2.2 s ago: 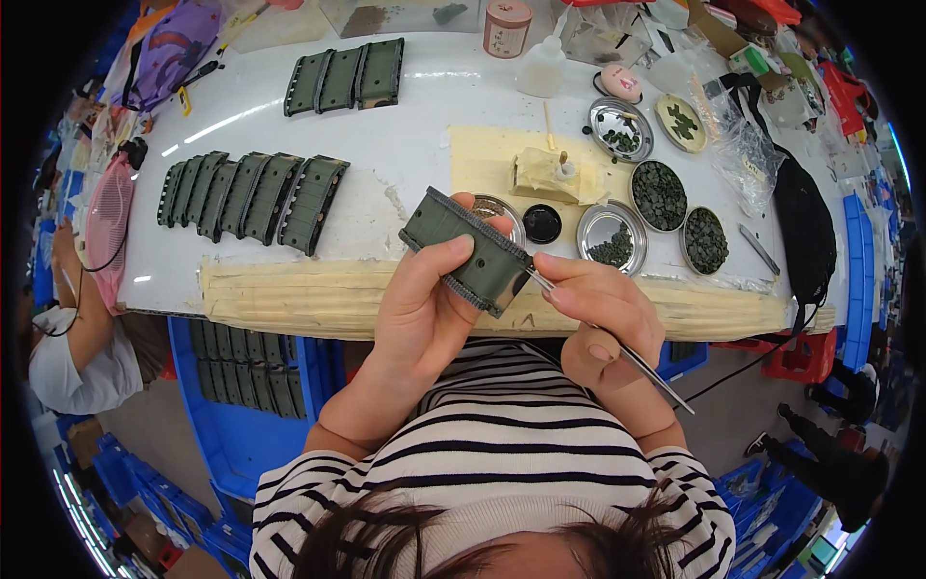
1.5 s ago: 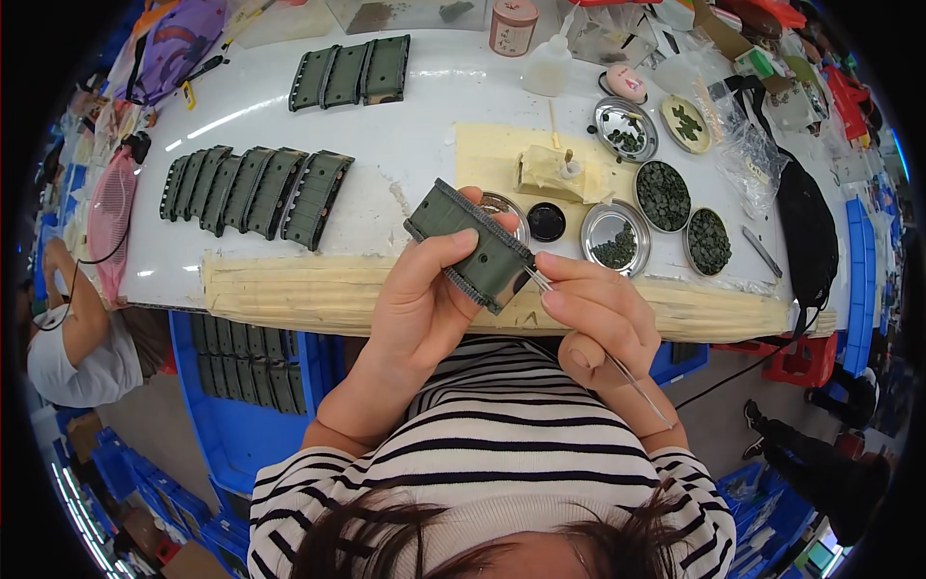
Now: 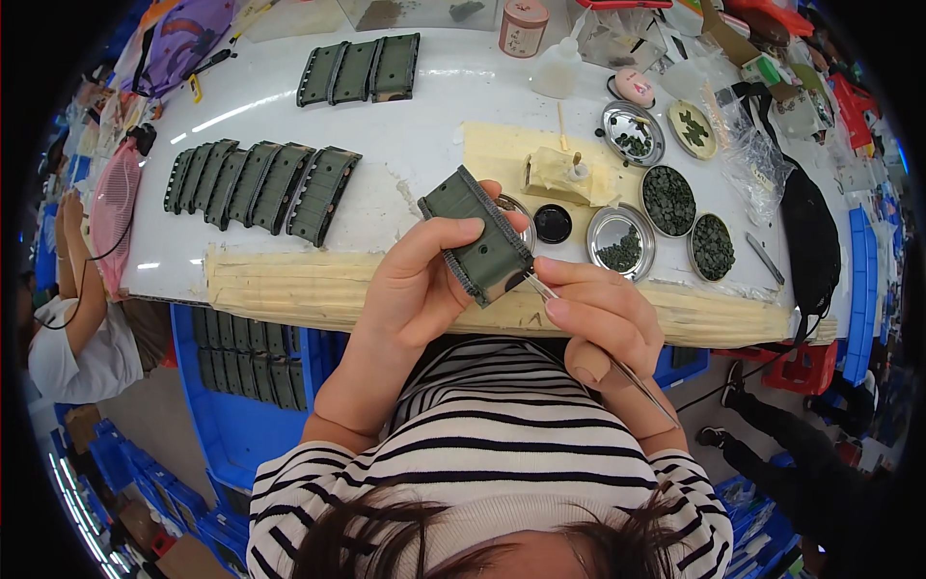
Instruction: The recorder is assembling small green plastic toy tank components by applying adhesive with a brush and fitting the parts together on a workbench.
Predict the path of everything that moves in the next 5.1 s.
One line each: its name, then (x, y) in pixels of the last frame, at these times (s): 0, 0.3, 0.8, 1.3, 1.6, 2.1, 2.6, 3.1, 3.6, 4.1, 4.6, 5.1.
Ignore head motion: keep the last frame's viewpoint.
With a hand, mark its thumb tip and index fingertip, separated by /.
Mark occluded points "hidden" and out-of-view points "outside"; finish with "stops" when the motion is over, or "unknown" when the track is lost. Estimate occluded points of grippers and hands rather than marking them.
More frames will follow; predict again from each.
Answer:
green toy tank hull: (476, 236) (474, 235) (471, 236) (404, 208) (404, 207) (466, 245) (514, 280) (516, 281) (486, 252) (442, 235) (449, 228) (467, 233)
metal tweezers: (603, 349) (597, 344) (592, 344) (561, 267) (549, 260) (611, 273) (628, 267) (624, 251) (660, 250) (621, 253) (656, 293) (613, 304)
left hand: (466, 225)/(492, 189) (463, 223)/(489, 188) (458, 223)/(486, 188) (403, 195)/(407, 166) (399, 198)/(391, 163) (451, 221)/(480, 232) (483, 226)/(503, 274) (492, 238)/(508, 280) (475, 232)/(490, 187) (427, 218)/(423, 171) (430, 214)/(449, 185) (449, 220)/(472, 193)
right hand: (543, 371)/(550, 304) (544, 357)/(545, 296) (536, 336)/(543, 295) (518, 273)/(518, 263) (503, 264)/(508, 259) (556, 263)/(539, 250) (596, 253)/(551, 250) (595, 238)/(549, 248) (644, 225)/(602, 231) (579, 233)/(573, 230) (621, 277)/(590, 265) (563, 293)/(540, 278)

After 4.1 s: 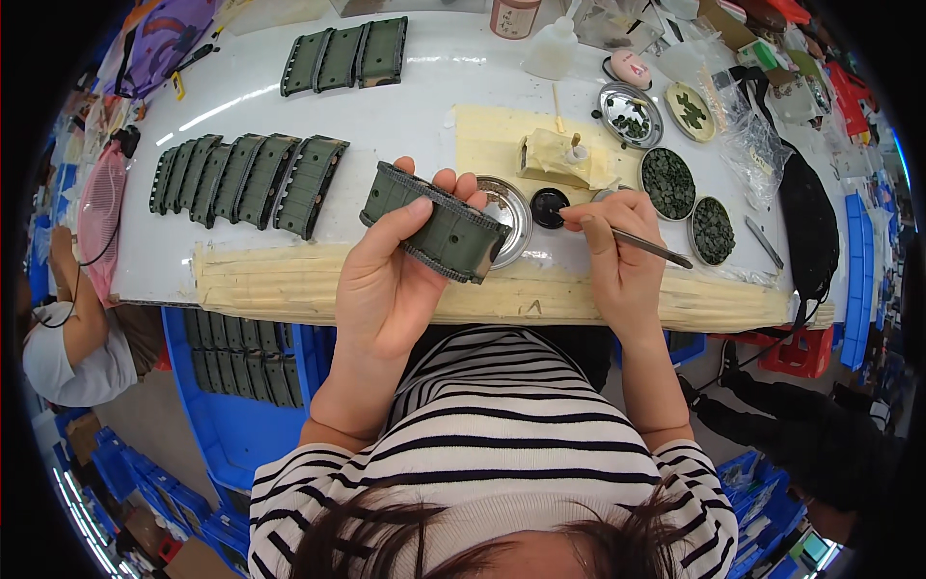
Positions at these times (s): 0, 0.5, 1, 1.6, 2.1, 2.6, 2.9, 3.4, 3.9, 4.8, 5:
green toy tank hull: (435, 223) (442, 215) (462, 220) (457, 219) (452, 216) (451, 214) (466, 215) (481, 214) (480, 216) (479, 213) (467, 186)
metal tweezers: (622, 237) (663, 279) (619, 291) (618, 287) (620, 278) (612, 296) (605, 328) (595, 348) (594, 348) (636, 349) (679, 317)
left hand: (419, 205)/(414, 156) (422, 201)/(442, 170) (443, 207)/(466, 178) (445, 206)/(460, 175) (446, 206)/(458, 174) (444, 205)/(454, 170) (446, 204)/(469, 166) (459, 202)/(488, 164) (453, 205)/(489, 165) (446, 201)/(488, 161) (403, 170)/(459, 138)
right hand: (579, 218)/(571, 215) (627, 263)/(593, 251) (567, 281)/(541, 265) (560, 276)/(541, 265) (558, 264)/(537, 257) (546, 279)/(533, 261) (533, 325)/(530, 284) (542, 347)/(532, 296) (541, 347)/(529, 296) (578, 365)/(577, 293) (710, 362)/(636, 268)

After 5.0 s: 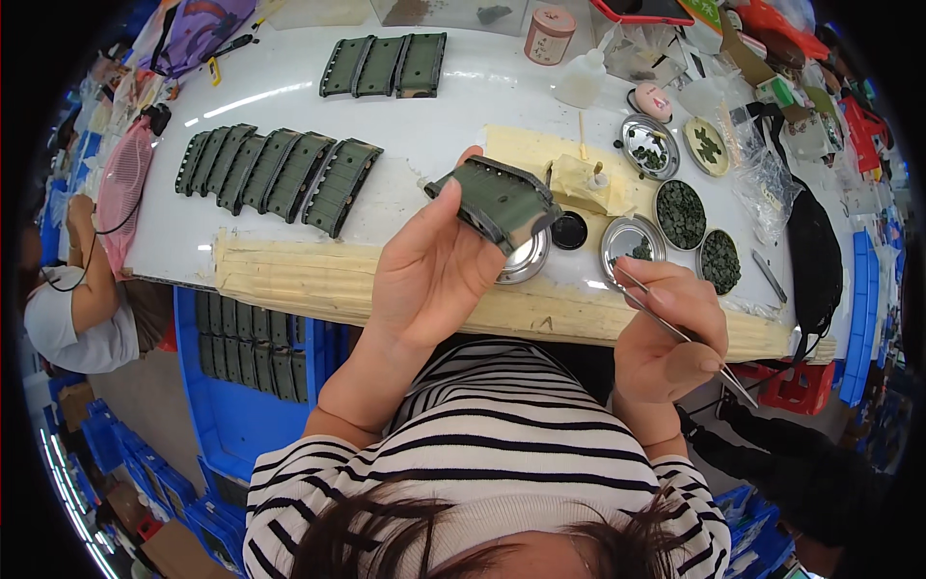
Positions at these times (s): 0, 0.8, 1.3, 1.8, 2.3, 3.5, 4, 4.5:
green toy tank hull: (495, 203) (492, 159) (533, 229) (563, 323) (542, 297) (552, 287) (551, 294) (555, 306)
metal tweezers: (681, 336) (649, 346) (649, 295) (677, 313) (682, 216) (631, 335) (623, 343) (626, 345)
left hand: (437, 182)/(490, 157) (422, 149)/(518, 162) (496, 226)/(503, 174) (545, 372)/(582, 308) (553, 328)/(565, 261) (544, 312)/(557, 264) (554, 320)/(564, 265) (551, 335)/(573, 277)
right hand: (707, 378)/(645, 289) (635, 363)/(614, 283) (553, 294)/(633, 263) (621, 335)/(646, 291) (674, 199)/(681, 195) (604, 263)/(620, 244) (617, 291)/(613, 260) (624, 288)/(619, 264)

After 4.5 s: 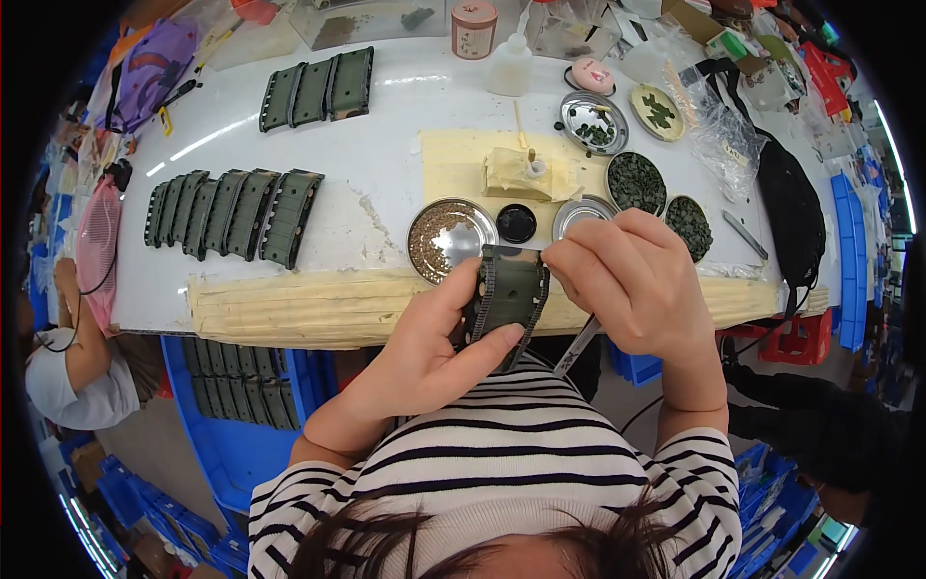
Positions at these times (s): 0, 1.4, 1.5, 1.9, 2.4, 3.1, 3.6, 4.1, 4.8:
green toy tank hull: (508, 304) (515, 308) (515, 307) (513, 299) (509, 293) (501, 288) (484, 283) stops
metal tweezers: (587, 333) (611, 326) (605, 327) (628, 322) (623, 317) (621, 321) (716, 243) (702, 229) (655, 323)
left hand: (508, 334)/(523, 271) (518, 339)/(529, 270) (514, 337)/(527, 269) (511, 331)/(521, 265) (507, 320)/(514, 260) (508, 319)/(515, 250) (496, 307)/(497, 242) (499, 301)/(498, 238) (498, 295)/(521, 256)
right hand: (578, 274)/(565, 251) (563, 273)/(567, 249) (566, 273)/(569, 251) (559, 264)/(561, 244) (553, 259)/(553, 238) (559, 267)/(544, 233) (700, 218)/(704, 207) (690, 219)/(698, 218) (587, 266)/(597, 248)

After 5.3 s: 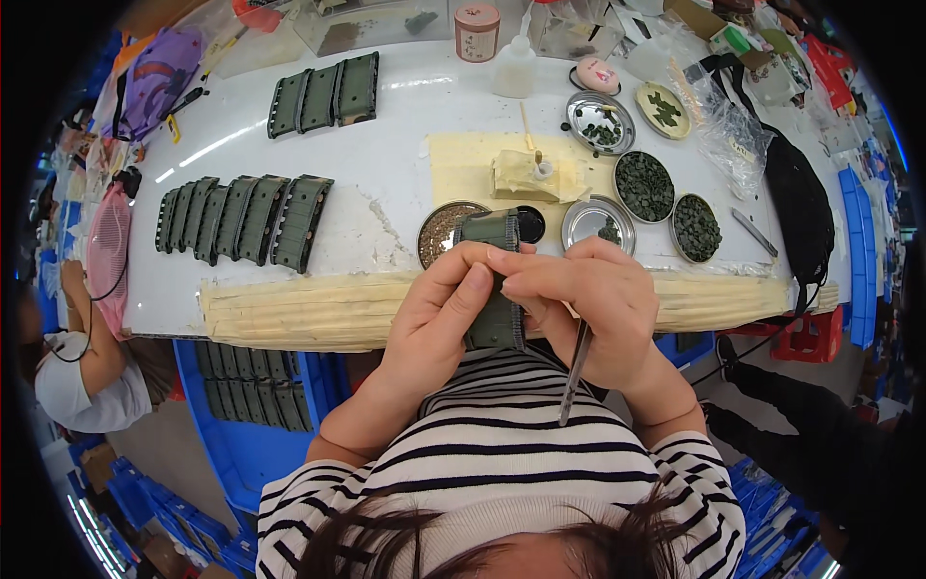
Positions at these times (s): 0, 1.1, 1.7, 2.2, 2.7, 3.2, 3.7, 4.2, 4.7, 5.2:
green toy tank hull: (491, 281) (494, 284) (495, 282) (511, 272) (496, 269) (476, 284) (486, 296) (489, 299) (483, 293) (488, 272)
metal tweezers: (582, 352) (567, 322) (563, 343) (624, 345) (644, 280) (570, 203) (640, 247) (638, 243) (641, 213) (669, 263)
thin glue applicator brush: (538, 158) (538, 158) (538, 158) (538, 158) (538, 158) (540, 156) (539, 211) (536, 211) (568, 161) (569, 197)
left hand: (479, 267)/(515, 264) (498, 291)/(494, 208) (490, 291)/(493, 213) (521, 287)/(511, 206) (500, 286)/(504, 230) (436, 225)/(492, 232) (455, 231)/(510, 242) (459, 236)/(515, 246) (445, 234)/(508, 233) (503, 289)/(481, 215)
right hand: (518, 306)/(512, 281) (526, 255)/(535, 233) (522, 279)/(522, 245) (543, 295)/(561, 253) (586, 221)/(592, 194) (548, 168)/(551, 152) (573, 202)/(560, 189) (568, 198)/(555, 191) (583, 159)/(592, 156) (599, 185)/(602, 175)

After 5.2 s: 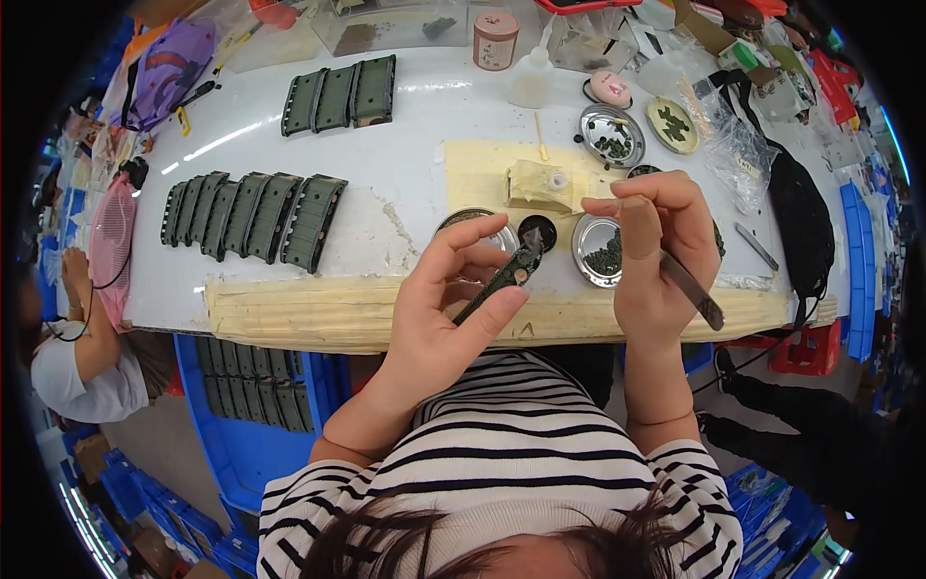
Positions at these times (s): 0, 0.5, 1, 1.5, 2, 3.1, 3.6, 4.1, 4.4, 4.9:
green toy tank hull: (502, 279) (500, 281) (501, 280) (513, 270) (510, 274) (527, 291) (515, 296) (511, 303) (434, 287) (364, 235)
metal tweezers: (677, 275) (644, 263) (661, 249) (623, 213) (617, 209) (620, 295) (614, 297) (600, 308) (671, 265) (655, 286)
thin glue applicator brush: (586, 210) (570, 229) (579, 214) (579, 169) (572, 173) (557, 166) stops
left hand: (516, 296)/(497, 223) (526, 296)/(497, 239) (523, 295)/(498, 236) (469, 260)/(524, 227) (467, 266)/(521, 233) (482, 283)/(530, 255) (472, 276)/(530, 259) (474, 270)/(538, 269) (375, 243)/(464, 228) (386, 242)/(344, 203)
right hand: (614, 198)/(617, 189) (593, 215)/(582, 210) (606, 192)/(599, 190) (591, 162)/(599, 154) (589, 164)/(593, 155) (556, 303)/(550, 265) (556, 303)/(550, 273) (535, 319)/(534, 279) (676, 272)/(622, 237) (616, 283)/(598, 258)

